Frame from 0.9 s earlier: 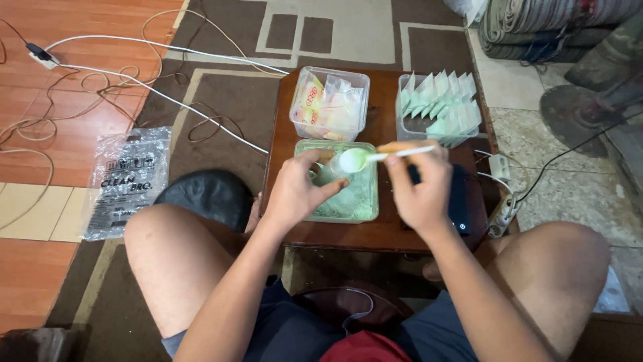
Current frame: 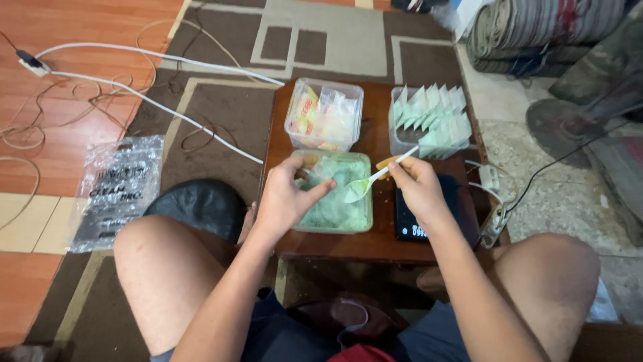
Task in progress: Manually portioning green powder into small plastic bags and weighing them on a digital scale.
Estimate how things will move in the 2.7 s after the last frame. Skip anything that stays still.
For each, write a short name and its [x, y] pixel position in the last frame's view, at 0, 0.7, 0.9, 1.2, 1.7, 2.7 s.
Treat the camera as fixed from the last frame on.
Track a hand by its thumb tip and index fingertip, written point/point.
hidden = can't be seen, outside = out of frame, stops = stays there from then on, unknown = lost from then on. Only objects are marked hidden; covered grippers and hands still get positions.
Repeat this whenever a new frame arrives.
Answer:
white plastic spoon: [380, 174] [380, 163] [379, 165] [366, 180] [398, 180] hidden
small clear plastic bag of green powder: [323, 174] [326, 179] [323, 170] [322, 166] [334, 170] [344, 168]
left hand: [332, 182]/[316, 162] [341, 191]/[327, 165] [333, 180]/[319, 160] [336, 174]/[321, 155] [345, 174]/[323, 167] [355, 189]/[340, 186]
right hand: [387, 161]/[380, 160] [388, 158]/[377, 158] [386, 161]/[379, 157] [369, 177]/[370, 170] [335, 203]/[346, 174] [351, 183]/[353, 174]

